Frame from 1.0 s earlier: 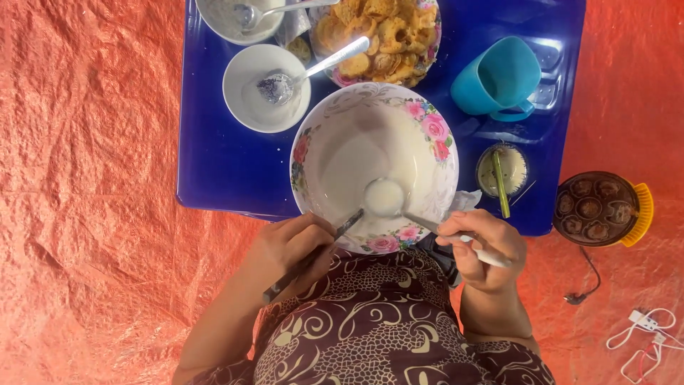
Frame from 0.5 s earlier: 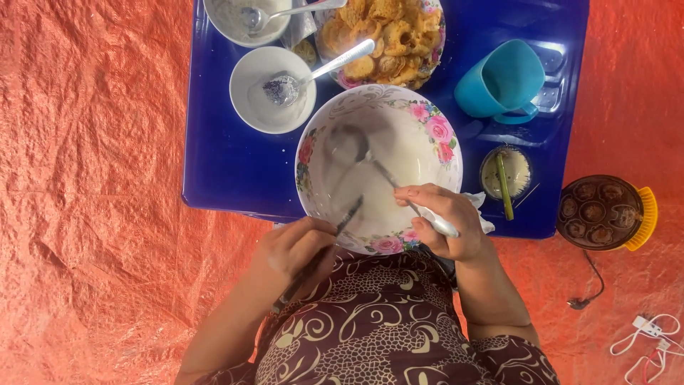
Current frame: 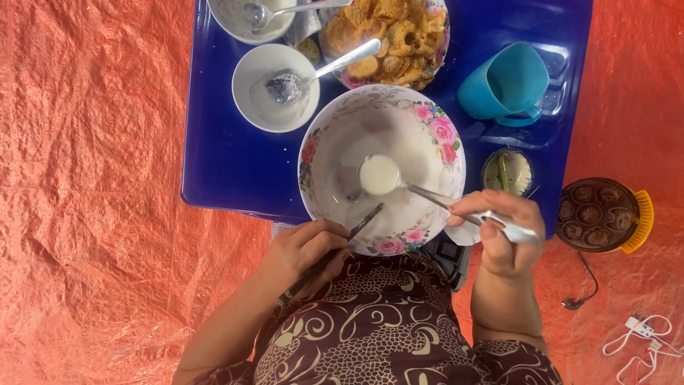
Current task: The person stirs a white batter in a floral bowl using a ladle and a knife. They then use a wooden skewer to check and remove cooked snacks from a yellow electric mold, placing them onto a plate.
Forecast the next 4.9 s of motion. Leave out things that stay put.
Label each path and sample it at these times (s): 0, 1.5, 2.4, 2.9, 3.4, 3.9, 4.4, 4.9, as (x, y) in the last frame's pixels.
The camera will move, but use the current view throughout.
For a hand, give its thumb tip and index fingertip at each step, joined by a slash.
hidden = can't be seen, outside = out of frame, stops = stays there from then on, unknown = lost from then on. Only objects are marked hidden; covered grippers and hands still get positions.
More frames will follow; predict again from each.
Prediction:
metal ladle: (436, 199) (403, 213) (400, 189) (453, 211) (400, 182) (442, 223) (436, 163) (457, 213)
pair of black chopsticks: (331, 251) (306, 220) (304, 242) (339, 250) (321, 202) (339, 245) (320, 220) (315, 248)
left hand: (345, 251)/(343, 247) (312, 216)/(313, 218) (309, 232)/(314, 231) (353, 244)/(350, 247) (326, 198)/(328, 195) (349, 244)/(354, 242) (327, 221)/(334, 215) (315, 236)/(322, 239)
right hand: (488, 227)/(487, 191) (439, 232)/(429, 206) (422, 210)/(413, 190) (473, 230)/(474, 204) (424, 204)/(415, 182) (470, 244)/(464, 217) (461, 212)/(441, 202) (492, 242)/(486, 228)

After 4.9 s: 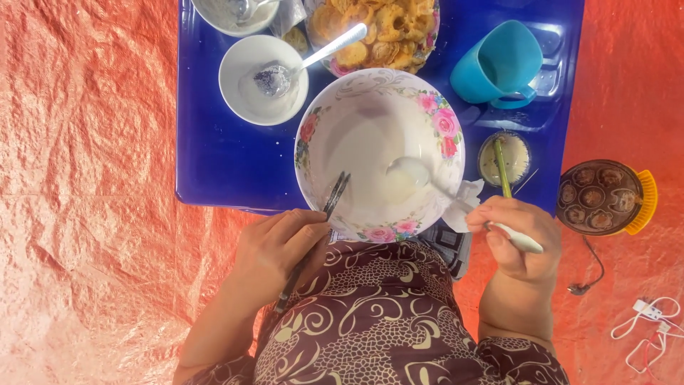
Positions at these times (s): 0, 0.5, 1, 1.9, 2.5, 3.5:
metal ladle: (455, 200) (409, 147) (461, 161) (416, 154) (435, 192) (385, 191)
pair of black chopsticks: (313, 241) (306, 227) (328, 226) (321, 205) (312, 222) (333, 219)
left hand: (313, 229)/(320, 231) (315, 226)/(320, 223) (332, 222)/(336, 222) (332, 205)/(332, 199) (320, 216)/(321, 215) (354, 239)/(344, 223)
right hand: (492, 227)/(486, 213) (447, 150)/(432, 140) (490, 197)/(484, 172) (440, 182)/(430, 163) (462, 209)/(456, 191) (376, 254)/(369, 225)

